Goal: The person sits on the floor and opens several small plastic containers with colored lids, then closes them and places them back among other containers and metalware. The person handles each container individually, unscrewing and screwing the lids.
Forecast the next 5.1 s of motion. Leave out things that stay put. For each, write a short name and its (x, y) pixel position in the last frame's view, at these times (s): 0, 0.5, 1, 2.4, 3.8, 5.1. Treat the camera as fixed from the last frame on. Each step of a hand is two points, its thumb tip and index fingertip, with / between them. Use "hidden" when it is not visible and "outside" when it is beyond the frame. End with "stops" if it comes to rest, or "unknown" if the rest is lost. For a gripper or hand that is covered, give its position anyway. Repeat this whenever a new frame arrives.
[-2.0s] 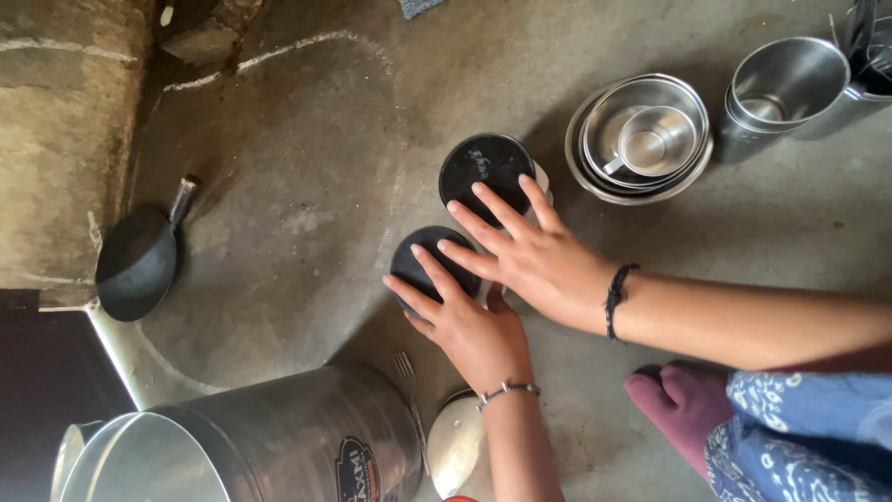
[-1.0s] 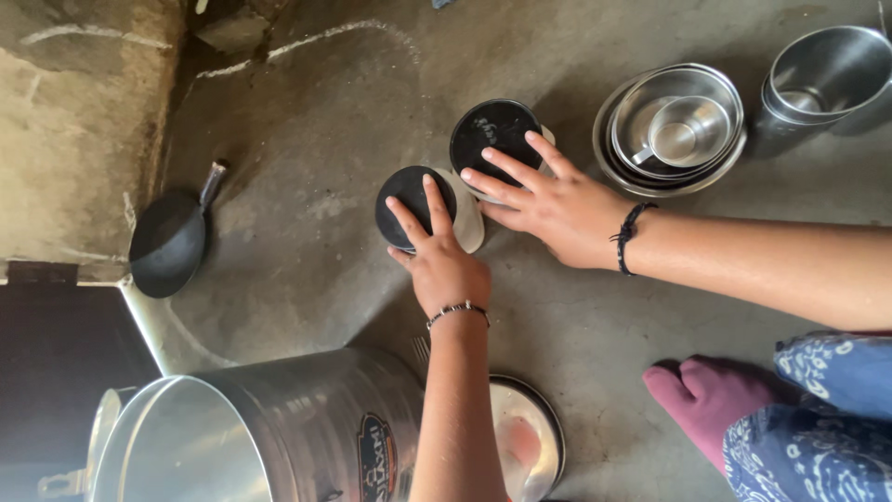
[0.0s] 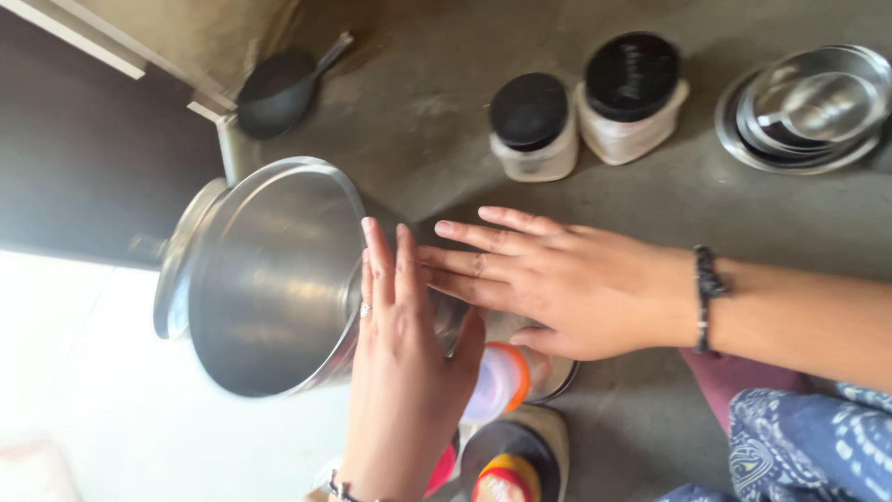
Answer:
small orange-lidded container: hidden outside hidden outside outside (610, 390)
left hand: (476, 317)/(396, 230) outside outside outside outside (652, 500)/(610, 409)
right hand: (510, 349)/(423, 278) outside outside outside outside (610, 377)/(619, 339)

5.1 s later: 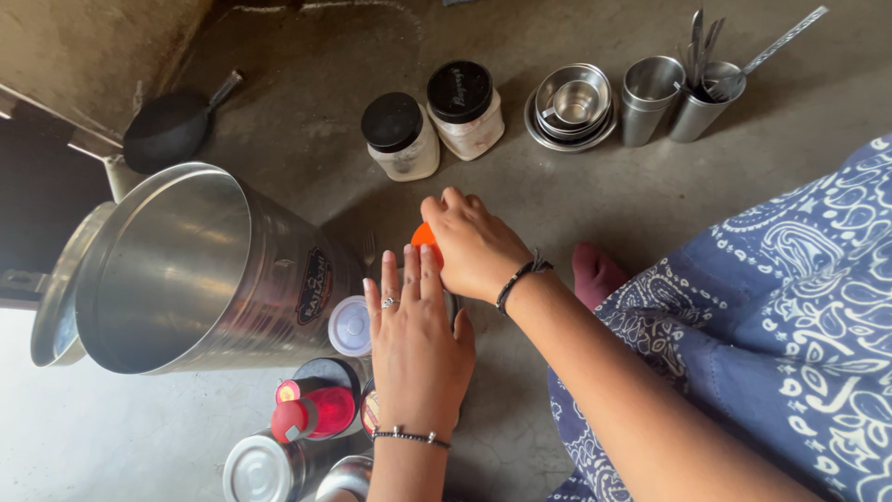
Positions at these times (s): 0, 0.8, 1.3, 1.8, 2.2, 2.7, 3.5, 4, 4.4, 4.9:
small orange-lidded container: (429, 247) (432, 290) (425, 299) (426, 304) (427, 308) stops
small white-lidded jar: outside outside outside outside outside outside outside outside (245, 494) (232, 355)
left hand: (462, 313)/(421, 243) (454, 337)/(428, 291) (442, 338)/(418, 301) (457, 332)/(406, 276) (361, 387)/(314, 324) outside outside outside outside (220, 418)/(105, 381)
right hand: (437, 253)/(438, 224) (440, 301)/(434, 267) (440, 311)/(433, 270) (424, 271)/(408, 228) (357, 331)/(309, 273) (260, 500)/(216, 447) outside outside outside (245, 408)/(160, 343)

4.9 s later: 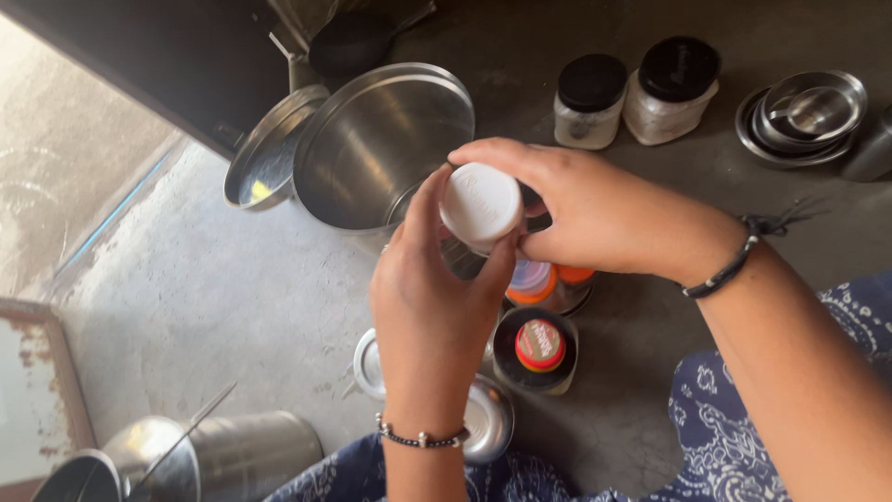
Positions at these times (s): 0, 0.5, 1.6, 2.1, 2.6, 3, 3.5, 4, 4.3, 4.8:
small white-lidded jar: (481, 206) (598, 99) (585, 143) (591, 129) (600, 141) stops
left hand: (512, 234)/(447, 166) (608, 122)/(580, 48) (585, 162)/(569, 91) (589, 150)/(582, 76) (597, 125)/(609, 63) (562, 152)/(574, 77) (512, 265)/(483, 154) (476, 353)/(415, 265) (472, 363)/(408, 287) (464, 360)/(417, 304)
right hand: (506, 244)/(457, 165) (608, 133)/(588, 51) (594, 152)/(601, 124) (600, 135)/(609, 100) (602, 132)/(603, 97) (563, 139)/(568, 120) (482, 217)/(480, 191) (448, 324)/(435, 284) (457, 347)/(428, 298) (461, 356)/(444, 329)

